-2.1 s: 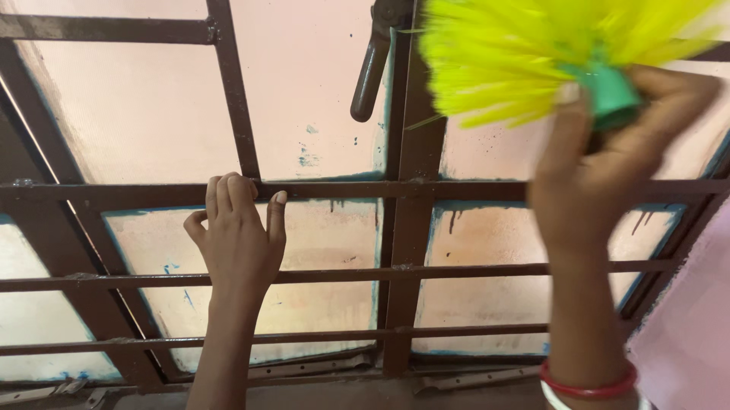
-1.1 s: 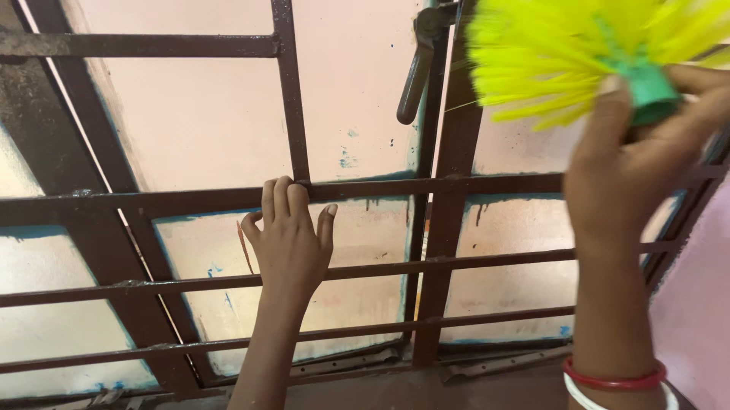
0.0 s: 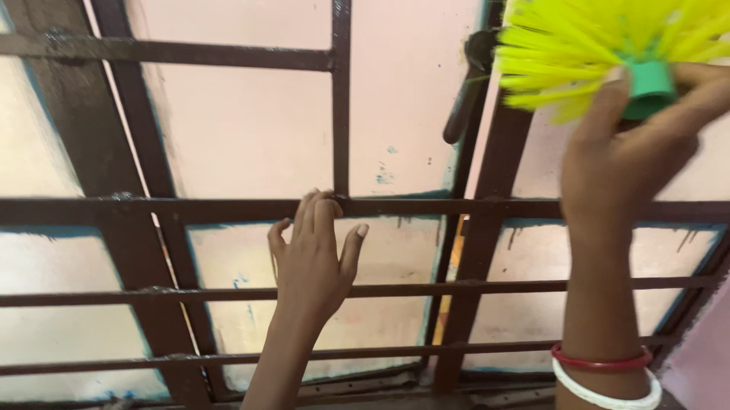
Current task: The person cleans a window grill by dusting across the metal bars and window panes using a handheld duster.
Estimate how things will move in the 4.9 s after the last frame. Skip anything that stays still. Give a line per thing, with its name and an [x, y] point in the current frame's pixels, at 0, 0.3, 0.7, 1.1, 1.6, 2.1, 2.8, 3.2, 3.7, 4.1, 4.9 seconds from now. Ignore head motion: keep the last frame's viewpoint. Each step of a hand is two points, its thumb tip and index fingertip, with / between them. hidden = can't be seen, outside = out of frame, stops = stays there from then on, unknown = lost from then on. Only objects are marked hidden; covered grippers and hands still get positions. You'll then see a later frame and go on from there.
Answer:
yellow bristle duster with green handle: [622, 43] [410, 69] [534, 71] [361, 61] [443, 69] [400, 108] [372, 72] [160, 82] [5, 71] [52, 68] [93, 144]
left hand: [358, 225]/[337, 214] [255, 202]/[224, 179] [150, 177]/[90, 129] [154, 187]/[92, 131] [145, 187]/[89, 134] [131, 186]/[87, 136] [66, 148]/[22, 94] [16, 164]/outside [16, 174]/outside [22, 177]/outside [18, 178]/outside
right hand: [626, 96]/[654, 86] [414, 120]/[443, 109] [521, 123]/[526, 113] [364, 108]/[381, 107] [449, 116]/[472, 104] [402, 183]/[427, 174] [387, 139]/[395, 122] [183, 152]/[193, 141] [51, 144]/[32, 130] [80, 118]/[88, 113] [103, 208]/[113, 193]

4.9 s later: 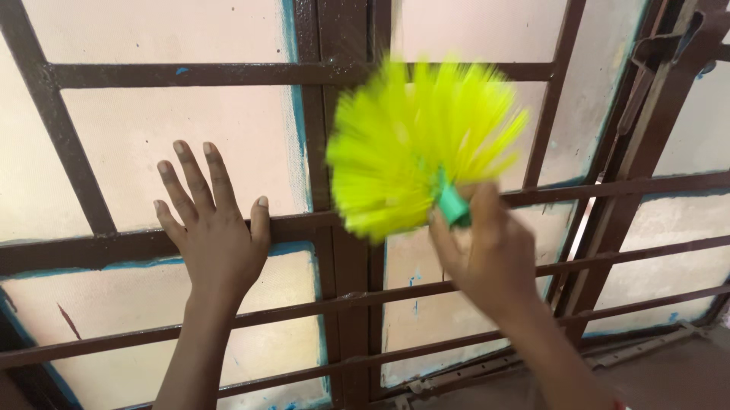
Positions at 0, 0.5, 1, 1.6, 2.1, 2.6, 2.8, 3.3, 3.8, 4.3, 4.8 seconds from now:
yellow bristle duster with green handle: [424, 154] [485, 124] [429, 250] [412, 275] [460, 220] [645, 189] [559, 196] [365, 267] [559, 215] [511, 216] [485, 220]
left hand: [262, 202]/[205, 149] [253, 210]/[203, 151] [251, 217]/[203, 154] [245, 221]/[198, 157] [245, 223]/[200, 158] [227, 232]/[196, 175] [231, 233]/[200, 174] [233, 209]/[183, 162] [223, 218]/[179, 158] [225, 221]/[179, 159] [224, 222]/[181, 164]
right hand: [435, 212]/[461, 195] [488, 195]/[537, 179] [451, 298]/[477, 280] [426, 320]/[449, 300] [490, 256]/[510, 241] [630, 239]/[667, 243] [535, 243]/[572, 240] [404, 317]/[429, 292] [571, 254]/[605, 255] [512, 267]/[553, 269] [501, 275]/[528, 268]

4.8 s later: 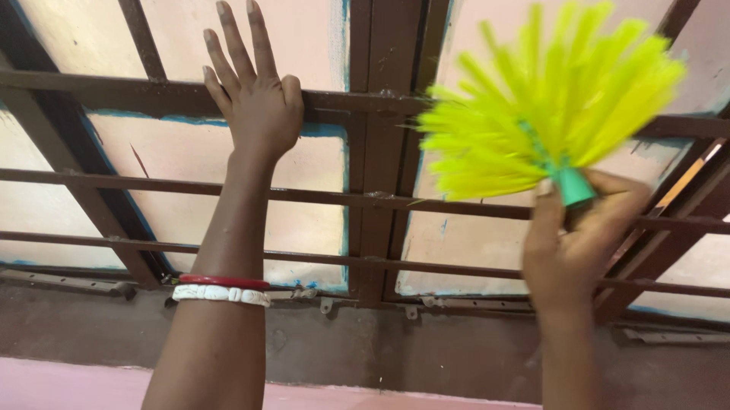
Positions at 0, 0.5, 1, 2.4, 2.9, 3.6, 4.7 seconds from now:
yellow bristle duster with green handle: [547, 120] [555, 134] [655, 130] [471, 163] outside [519, 174] [488, 176]
left hand: [282, 85]/[249, 11] [296, 91]/[266, 47] [314, 114]/[282, 68] [335, 125]/[301, 80] [342, 124]/[301, 79] stops
right hand: [546, 185]/[581, 183] [540, 191]/[577, 190] [635, 188]/[675, 192] [493, 219]/[524, 207] [690, 230]/outside [535, 229]/[565, 214] [513, 223]/[535, 216]

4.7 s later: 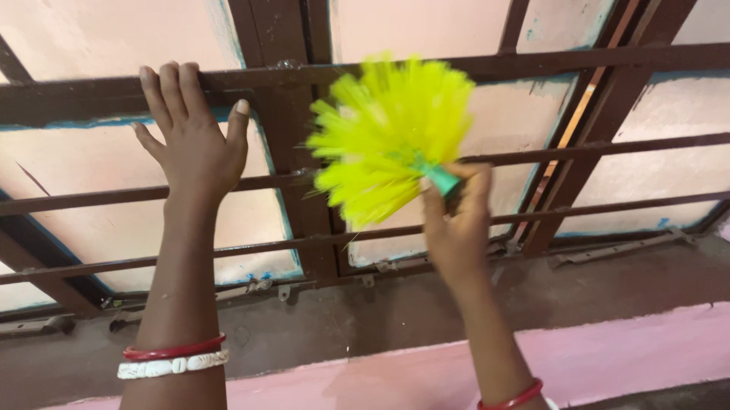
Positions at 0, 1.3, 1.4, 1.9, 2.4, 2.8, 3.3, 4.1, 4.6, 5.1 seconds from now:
yellow bristle duster with green handle: [394, 139] [555, 130] [571, 134] [374, 152] [539, 138] [384, 153] [429, 120] [353, 116] [571, 47] [626, 11]
left hand: [244, 108]/[188, 67] [247, 110]/[187, 68] [248, 112]/[185, 66] [250, 117]/[188, 65] [295, 215]/[257, 183] [290, 212]/[255, 179] [291, 218]/[255, 178] [293, 221]/[251, 177] stops
right hand: [424, 180]/[443, 171] [535, 183]/[568, 185] [554, 181]/[580, 193] [402, 209]/[427, 194] [520, 196]/[548, 192] [400, 210]/[422, 194] [450, 174]/[468, 161] [406, 159]/[435, 139] [583, 102]/[611, 98] [589, 83]/[631, 79]

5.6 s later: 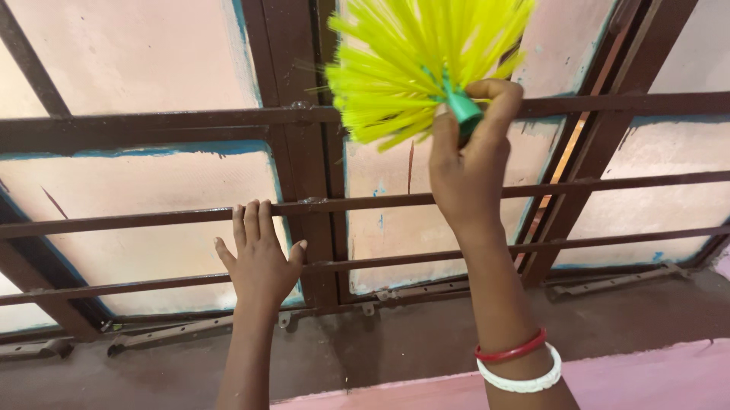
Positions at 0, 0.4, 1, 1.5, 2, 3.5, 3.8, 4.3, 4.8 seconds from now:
yellow bristle duster with green handle: [431, 63] [569, 29] [589, 14] [459, 45] [554, 6] outside outside outside outside
left hand: [300, 245]/[260, 203] [301, 242]/[257, 203] [297, 237]/[261, 204] [295, 235]/[257, 203] [269, 93]/[203, 35] [277, 88]/[206, 34] [272, 94]/[205, 33] [266, 86]/[202, 33] [270, 95]/[205, 38]
right hand: [445, 110]/[473, 102] [543, 64]/[573, 84] [604, 58]/[626, 70] [456, 95]/[497, 90] [539, 53]/[577, 62] [460, 10]/[493, 3] outside outside outside

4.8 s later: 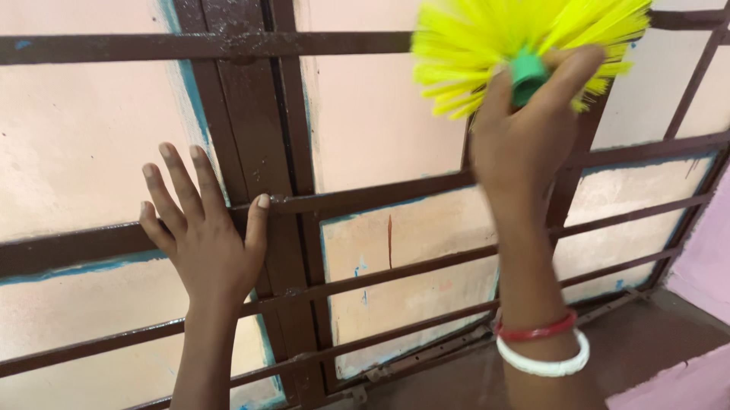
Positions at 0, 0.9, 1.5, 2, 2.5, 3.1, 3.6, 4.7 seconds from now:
yellow bristle duster with green handle: [525, 43] [616, 8] [321, 61] [589, 45] [534, 78] [544, 83] [606, 92] [352, 182]
left hand: [261, 199]/[193, 154] [261, 204]/[195, 159] [265, 204]/[204, 164] [266, 204]/[205, 163] [276, 204]/[201, 173] [266, 210]/[197, 184] [263, 211]/[193, 185] [240, 231]/[205, 187]
right hand: [503, 72]/[561, 55] [632, 53]/[662, 41] [369, 106]/[406, 87] [590, 90]/[623, 85] [511, 139]/[548, 137] [550, 135]/[583, 130] [589, 149]/[622, 145] [393, 231]/[420, 210]

